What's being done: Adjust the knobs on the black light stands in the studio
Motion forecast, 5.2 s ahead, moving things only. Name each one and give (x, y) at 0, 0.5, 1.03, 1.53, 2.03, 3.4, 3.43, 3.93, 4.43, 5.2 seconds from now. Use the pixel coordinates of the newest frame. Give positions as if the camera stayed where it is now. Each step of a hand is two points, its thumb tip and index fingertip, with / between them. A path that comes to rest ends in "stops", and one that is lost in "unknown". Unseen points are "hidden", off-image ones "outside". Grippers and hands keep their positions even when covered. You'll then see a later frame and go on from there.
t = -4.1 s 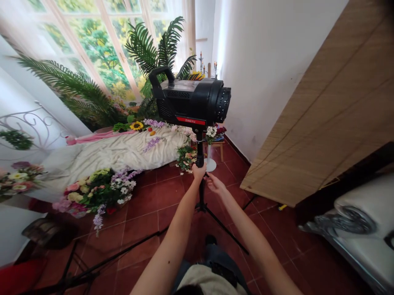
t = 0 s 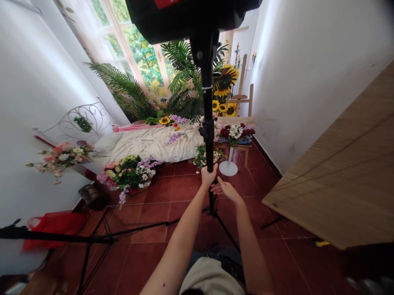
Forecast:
black light stand with ZHEYU studio light: (209, 131) (209, 131) (209, 131) (209, 131) (209, 130) (219, 131) (219, 131) hidden hidden hidden
black light stand with dome lamp: (15, 233) (15, 233) (15, 233) (15, 233) (15, 233) (15, 233) (15, 233) (15, 233) (15, 233) outside
left hand: (218, 165)/(215, 173) (218, 165)/(214, 173) (218, 165)/(215, 173) (218, 165)/(215, 172) (218, 165)/(214, 173) outside outside outside (34, 294)/outside outside
right hand: (217, 177)/(213, 188) (216, 187)/(220, 185) (220, 177)/(215, 188) (220, 178)/(216, 186) (216, 182)/(218, 185) (212, 184)/(213, 186) (211, 185)/(212, 186) unknown

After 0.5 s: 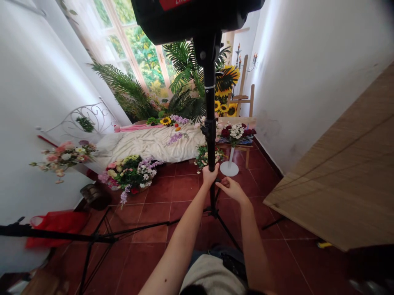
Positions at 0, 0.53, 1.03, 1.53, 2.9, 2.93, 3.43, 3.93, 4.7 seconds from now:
black light stand with ZHEYU studio light: (211, 130) (211, 131) (210, 130) (211, 130) (221, 130) (221, 130) hidden hidden hidden
black light stand with dome lamp: (18, 230) (18, 230) (18, 230) (18, 230) (18, 230) (18, 230) (18, 230) (18, 230) outside
left hand: (219, 164)/(215, 172) (219, 164)/(217, 172) (220, 164)/(216, 172) (220, 164)/(216, 172) outside outside outside (37, 291)/outside outside
right hand: (218, 186)/(222, 184) (221, 176)/(217, 187) (222, 177)/(218, 185) (218, 181)/(219, 184) (214, 183)/(215, 185) (213, 184)/(214, 185) unknown

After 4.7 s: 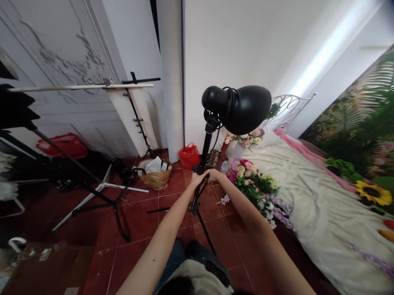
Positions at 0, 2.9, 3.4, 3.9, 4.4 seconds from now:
black light stand with dome lamp: (203, 164) (202, 162) (199, 163) (201, 154) (206, 141)
right hand: (206, 178)/(204, 175) (209, 190)/(213, 180) (193, 172)/(201, 163) (196, 161)/(202, 153) (197, 144)/(206, 136)

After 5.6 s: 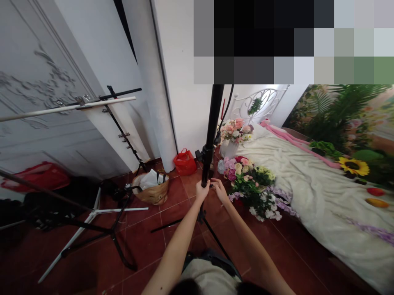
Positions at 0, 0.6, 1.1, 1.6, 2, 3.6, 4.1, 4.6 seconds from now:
black light stand with dome lamp: (208, 153) (206, 153) (206, 153) (205, 153) (206, 153) (208, 151) (202, 143) hidden
left hand: (210, 181)/(209, 183) (210, 181)/(209, 184) (210, 181)/(209, 184) (210, 181)/(209, 184) (210, 181)/(209, 184) (210, 181)/(208, 183) (218, 185)/(211, 181) unknown

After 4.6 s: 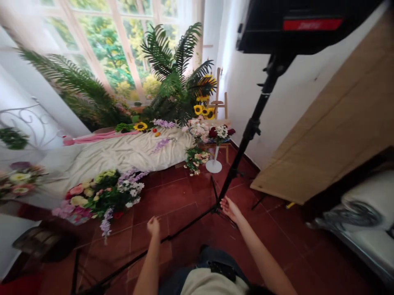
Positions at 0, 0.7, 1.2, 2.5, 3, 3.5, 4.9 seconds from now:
black light stand with ZHEYU studio light: (251, 129) (246, 128) (245, 128) (246, 129) (248, 128) (242, 146) (239, 156)
right hand: (225, 198)/(222, 201) (247, 169)/(248, 172) (247, 169)/(249, 171) (249, 167)/(251, 158) (237, 144)/(238, 149) (233, 155)/(231, 155) unknown

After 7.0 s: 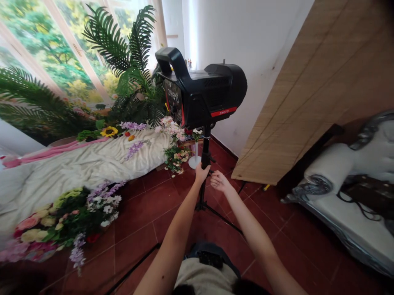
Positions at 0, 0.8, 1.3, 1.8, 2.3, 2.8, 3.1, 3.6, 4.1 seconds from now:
left hand: (210, 165)/(208, 166) (206, 171)/(205, 168) outside outside outside unknown
right hand: (213, 172)/(218, 177) (216, 172)/(223, 170) (217, 177)/(218, 172) (132, 263)/(134, 258) outside unknown

